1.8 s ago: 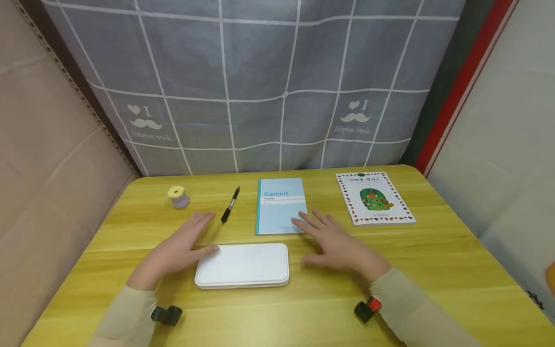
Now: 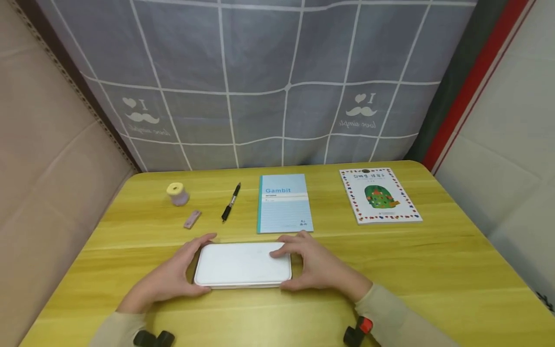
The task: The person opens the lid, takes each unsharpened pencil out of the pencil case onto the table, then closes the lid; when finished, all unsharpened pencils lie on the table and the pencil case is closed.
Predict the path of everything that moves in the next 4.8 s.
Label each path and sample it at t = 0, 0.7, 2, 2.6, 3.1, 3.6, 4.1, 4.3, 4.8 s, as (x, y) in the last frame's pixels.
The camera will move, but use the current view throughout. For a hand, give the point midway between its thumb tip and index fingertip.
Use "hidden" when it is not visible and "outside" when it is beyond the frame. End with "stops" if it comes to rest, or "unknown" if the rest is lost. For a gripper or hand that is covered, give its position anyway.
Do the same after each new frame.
white pencil case: (243, 265) (243, 265) (244, 265) (244, 265) (243, 265) (243, 263) (243, 263) (243, 259) (244, 251)
left hand: (212, 263) (211, 265) (214, 264) (213, 263) (209, 265) (207, 260) (206, 257) (204, 259) (196, 252)
right hand: (274, 275) (275, 274) (275, 273) (275, 271) (275, 267) (274, 254) (277, 241) (280, 239) (284, 227)

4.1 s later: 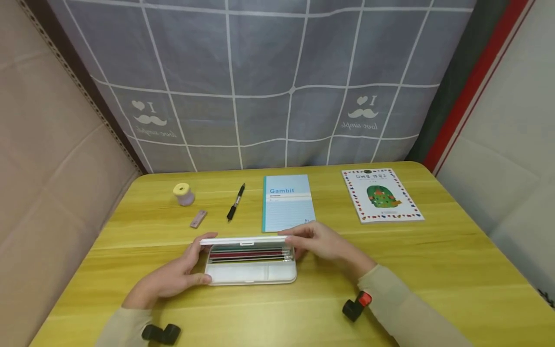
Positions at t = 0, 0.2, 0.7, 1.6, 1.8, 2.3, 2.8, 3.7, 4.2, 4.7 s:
white pencil case: (250, 261) (250, 257) (251, 249) (252, 245) stops
right hand: (282, 239) (285, 237) (289, 225) (291, 229) (291, 229) (281, 246) (277, 251) (274, 251) (274, 251) (283, 245)

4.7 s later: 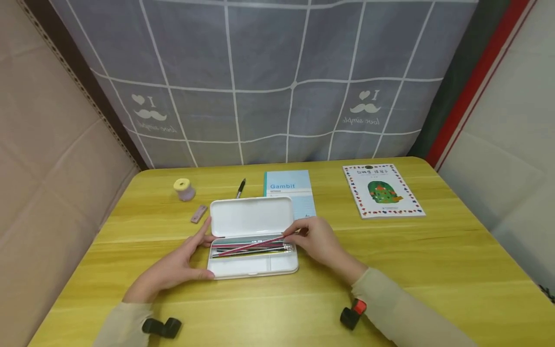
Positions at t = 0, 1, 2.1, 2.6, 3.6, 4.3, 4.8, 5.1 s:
red striped pencil: (255, 245) (303, 230) (345, 232) (346, 233) (352, 232) stops
right hand: (283, 240) (327, 229) (365, 232) (365, 234) (356, 226) (308, 227) (278, 246) (276, 247)

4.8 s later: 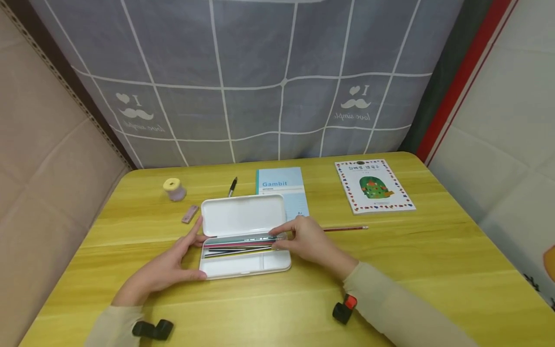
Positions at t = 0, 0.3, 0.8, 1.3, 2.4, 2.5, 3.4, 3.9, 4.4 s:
red striped pencil: (244, 245) (244, 245) (244, 247) (243, 247) (271, 237) (275, 239) (302, 237) (323, 235) (329, 236)
right hand: (270, 244) (268, 245) (267, 245) (264, 246) (294, 236) (297, 237) (324, 236) (345, 235) (352, 234)

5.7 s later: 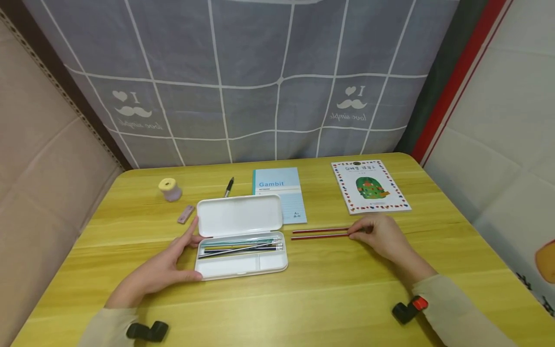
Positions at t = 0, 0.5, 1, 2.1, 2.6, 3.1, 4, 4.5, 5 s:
black and white striped pencil: (238, 250) (238, 250) (238, 250) (238, 250) (238, 250) (239, 250) (258, 237) (282, 236) (313, 234)
right hand: (351, 237) (347, 232) (336, 224) (278, 240) (267, 245) (264, 245) (286, 232) (311, 230) (340, 231)

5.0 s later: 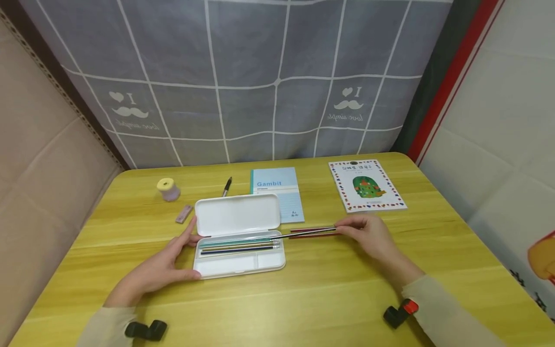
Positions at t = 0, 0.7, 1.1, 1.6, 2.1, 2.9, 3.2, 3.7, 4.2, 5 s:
black and white striped pencil: (310, 232) (325, 238) (327, 240) (328, 243) (321, 244) stops
right hand: (336, 229) (352, 234) (354, 238) (354, 241) (351, 237) (307, 229) (290, 234) (267, 244) (264, 242) (261, 244)

